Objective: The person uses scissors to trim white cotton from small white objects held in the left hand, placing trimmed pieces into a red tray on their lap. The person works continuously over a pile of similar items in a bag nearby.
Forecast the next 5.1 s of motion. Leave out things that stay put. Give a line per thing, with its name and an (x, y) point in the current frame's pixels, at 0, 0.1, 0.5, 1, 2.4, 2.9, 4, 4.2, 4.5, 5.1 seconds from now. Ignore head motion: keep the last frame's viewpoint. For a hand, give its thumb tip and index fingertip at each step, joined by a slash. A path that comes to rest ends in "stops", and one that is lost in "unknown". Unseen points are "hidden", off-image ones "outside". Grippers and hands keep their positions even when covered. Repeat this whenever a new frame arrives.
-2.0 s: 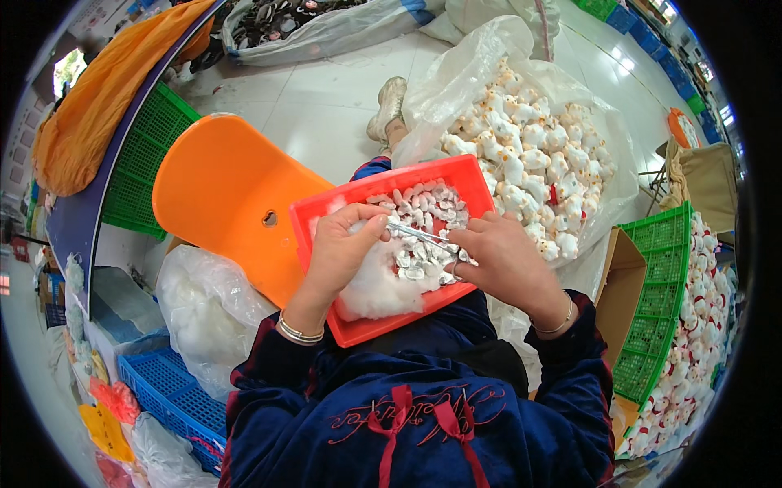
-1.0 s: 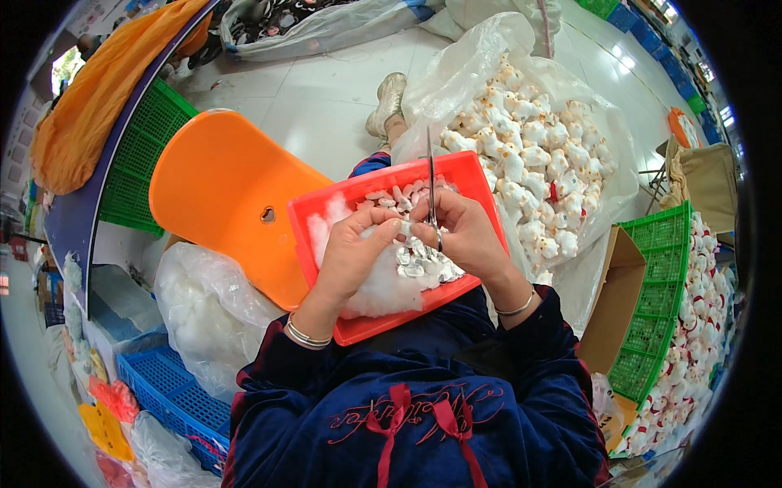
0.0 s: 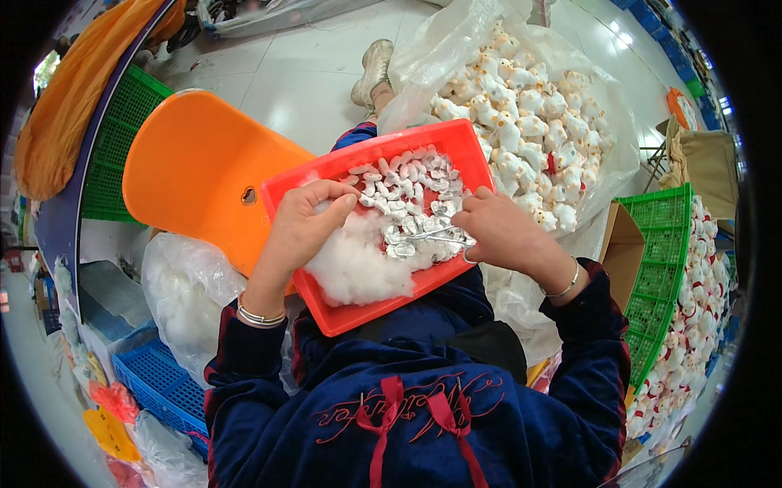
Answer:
metal scissor-style forceps: (436, 235) (435, 237) (433, 236) (454, 251) (411, 234) (409, 235) (410, 233) (410, 233) (411, 241) (426, 248)
small white fabric piece: hidden hidden hidden (407, 225) (368, 201) (367, 202) (371, 200) (366, 209) (368, 218) (381, 226)
left hand: (350, 200)/(356, 200) (353, 201)/(357, 200) (355, 205)/(360, 201) (395, 238)/(412, 226) (354, 197)/(374, 195) (354, 196)/(373, 196) (364, 201)/(371, 198) (358, 203)/(364, 199) (359, 209)/(362, 207) (372, 222)/(378, 211)
right hand: (475, 249)/(466, 228) (469, 250)/(463, 231) (463, 248)/(457, 237) (473, 288)/(451, 261) (426, 275)/(433, 254) (420, 274)/(429, 243) (420, 274)/(424, 250) (425, 276)/(429, 250) (428, 286)/(429, 253) (442, 291)/(441, 266)

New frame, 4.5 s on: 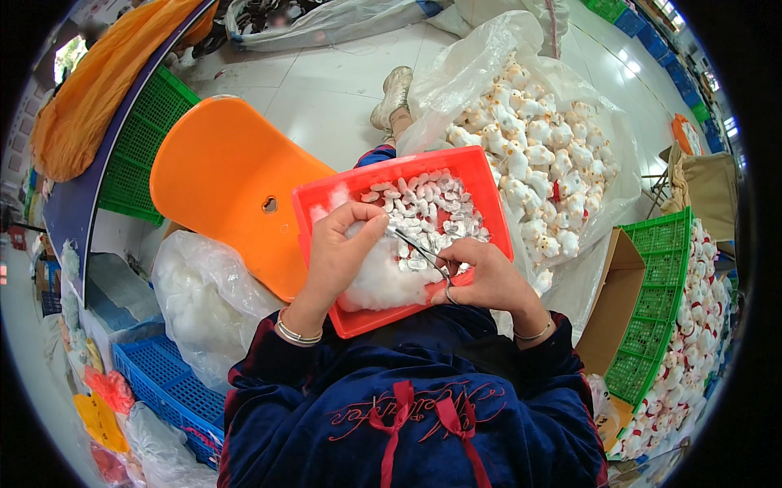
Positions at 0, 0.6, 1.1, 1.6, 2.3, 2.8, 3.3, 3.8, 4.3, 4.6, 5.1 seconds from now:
metal scissor-style forceps: (425, 254) (438, 261) (457, 270) (461, 270) (463, 267) (458, 264) (444, 259) (443, 257) (440, 250) stops
small white fabric piece: (389, 229) (399, 238) (419, 251) (420, 251) (420, 248) (407, 235) (399, 229) stops
left hand: (381, 220)/(384, 219) (392, 233)/(397, 223) (370, 232)/(373, 228) (411, 252)/(416, 248) (382, 223)/(386, 229) (404, 231)/(402, 235) (396, 225)/(401, 227) stops
right hand: (439, 296)/(441, 266) (451, 301)/(451, 279) (476, 305)/(474, 285) (480, 309)/(477, 289) (483, 302)/(486, 283) (483, 292)/(487, 265) (466, 297)/(470, 273) (465, 296)/(466, 275) (459, 282)/(462, 262) (461, 285)/(464, 265) (456, 287)/(458, 268)

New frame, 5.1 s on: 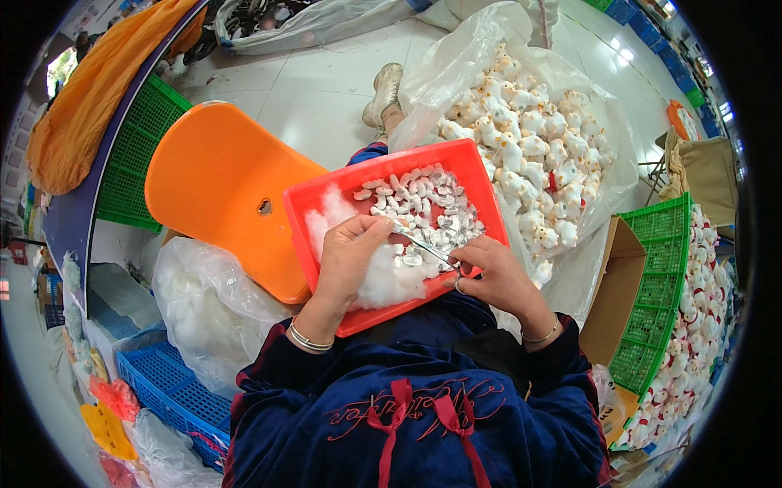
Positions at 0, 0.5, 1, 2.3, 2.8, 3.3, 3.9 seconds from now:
metal scissor-style forceps: (431, 250) (428, 256) (425, 257) (463, 258) (458, 253) (447, 243) (428, 244)
small white fabric piece: (395, 227) (394, 229) (391, 228) (420, 232) (413, 228) (405, 213) (398, 211)
left hand: (386, 222)/(396, 226) (387, 224)/(392, 224) (385, 234)/(386, 222) (361, 234)/(365, 227) (406, 229)/(414, 222) (401, 213)/(404, 213) (397, 214)/(396, 213)
right hand: (452, 282)/(454, 263) (441, 299)/(444, 270) (432, 301)/(438, 274) (486, 305)/(495, 293) (486, 296)/(486, 280) (469, 280)/(476, 269) (442, 284)/(451, 272)

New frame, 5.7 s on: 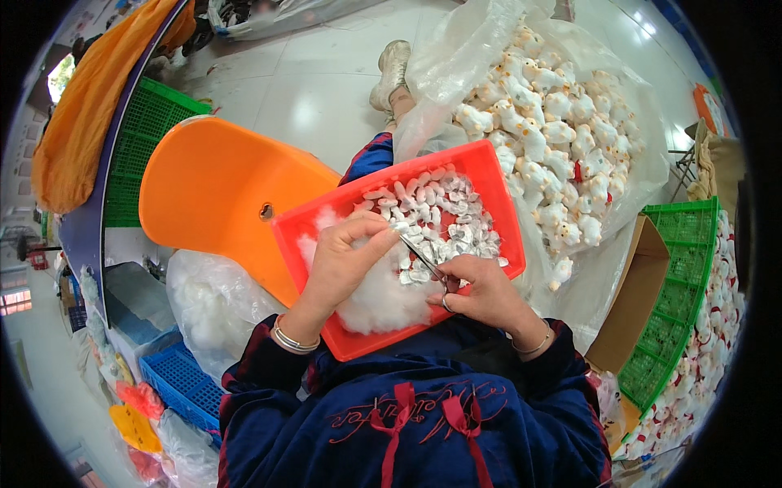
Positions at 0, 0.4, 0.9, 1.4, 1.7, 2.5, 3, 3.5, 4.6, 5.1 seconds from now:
metal scissor-style forceps: (426, 261) (423, 261) (423, 257) (409, 278) (477, 273) (448, 260) (458, 242) (426, 269) (453, 252) (454, 258)
small white fabric piece: (397, 229) (395, 222) (387, 224) (354, 199) (347, 199) (395, 227) (361, 207) (357, 204) (401, 228) (383, 229)
tuft of white cotton: hidden hidden hidden (383, 258) (438, 235) (414, 230) (387, 213) (382, 206) (418, 233) (405, 234)
left hand: (391, 231)/(397, 230) (394, 238)/(397, 231) (381, 222)/(383, 222) (342, 194)/(350, 200) (339, 197)/(351, 203) (401, 234)/(403, 230) (375, 214)/(383, 211) (362, 205)/(372, 200) (402, 239)/(404, 239) (393, 237)/(392, 234)
right hand: (430, 300)/(436, 279) (423, 303)/(429, 283) (432, 300)/(438, 275) (432, 308)/(421, 263) (474, 313)/(466, 283) (464, 293)/(460, 263) (477, 284)/(477, 238) (456, 301)/(451, 272) (474, 282)/(469, 251) (480, 292)/(480, 237)

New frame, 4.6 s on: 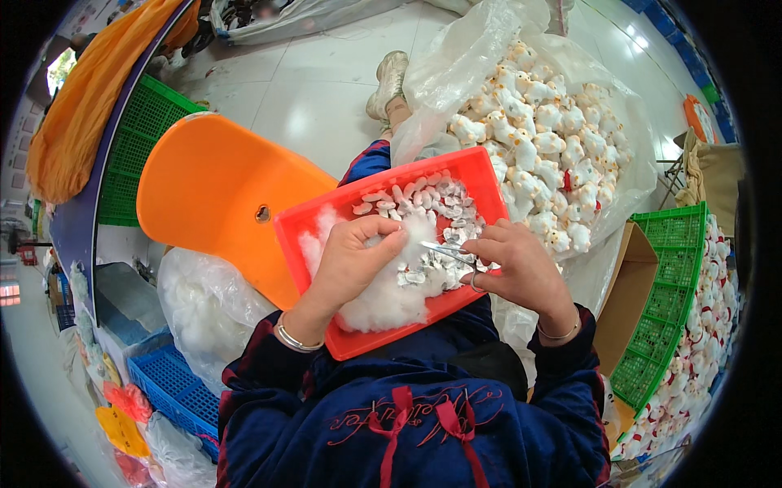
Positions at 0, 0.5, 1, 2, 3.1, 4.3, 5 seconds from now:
metal scissor-style forceps: (450, 253) (452, 257) (448, 247) (439, 251) (429, 237) (423, 236) (422, 238)
small white fabric piece: (401, 228) (383, 229) (399, 224) (395, 225) (380, 226) (378, 217) (361, 208)
tuft of white cotton: (417, 233) (405, 234) (415, 227) (410, 229) (399, 223) (388, 215) (376, 210)
left hand: (401, 238)/(403, 239) (393, 237)/(392, 234) (397, 232)/(399, 232) (391, 231)/(394, 227) (383, 237)/(385, 222) (372, 221)/(380, 219) (365, 217)/(373, 213)
right hand: (470, 281)/(465, 251) (477, 290)/(477, 236) (471, 279)/(469, 249) (464, 282)/(460, 250) (466, 278)/(465, 235) (457, 266)/(453, 240) (443, 276)/(440, 245)

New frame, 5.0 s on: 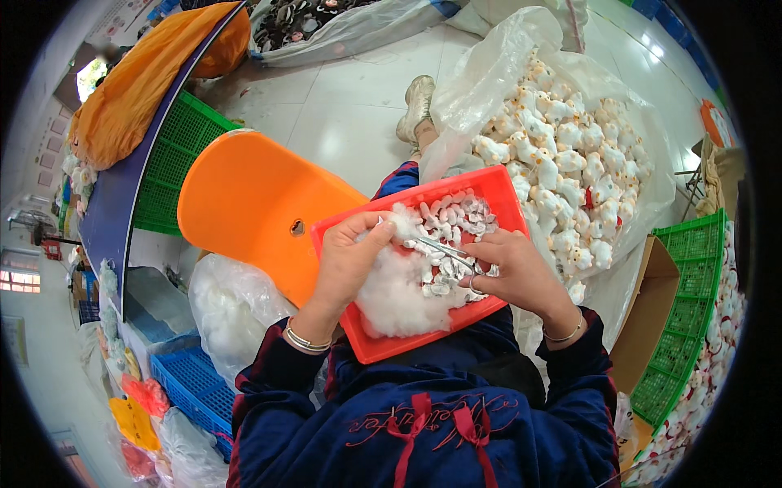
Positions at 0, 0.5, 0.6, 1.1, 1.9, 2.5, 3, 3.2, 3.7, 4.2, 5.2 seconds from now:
metal scissor-style forceps: (445, 250) (451, 253) (440, 253) (445, 249) (437, 251) (455, 245) (441, 256) (441, 254) (436, 254) (422, 275) (454, 255)
small white fabric piece: (389, 221) (388, 238) (388, 238) (390, 232) (387, 231) (375, 235) (404, 240) (389, 235) (394, 236) (399, 227) (410, 210)
tuft of white cotton: (402, 223) (408, 241) (406, 240) (402, 233) (400, 242) (386, 242) hidden hidden hidden hidden hidden
left hand: (392, 229)/(400, 226) (393, 244)/(399, 234) (393, 244)/(400, 234) (390, 241)/(397, 230) (388, 233)/(399, 230) (385, 236)/(393, 236) (398, 241)/(404, 238) (391, 236)/(400, 236) (391, 232)/(402, 230) (395, 230)/(399, 215) (402, 267)/(409, 234)
right hand: (464, 286)/(461, 257) (474, 294)/(470, 238) (466, 297)/(462, 244) (475, 283)/(470, 251) (460, 292)/(458, 243) (474, 282)/(472, 238) (470, 291)/(463, 261) (470, 288)/(465, 247) (463, 286)/(459, 258) (419, 309)/(416, 303) (447, 275)/(454, 252)

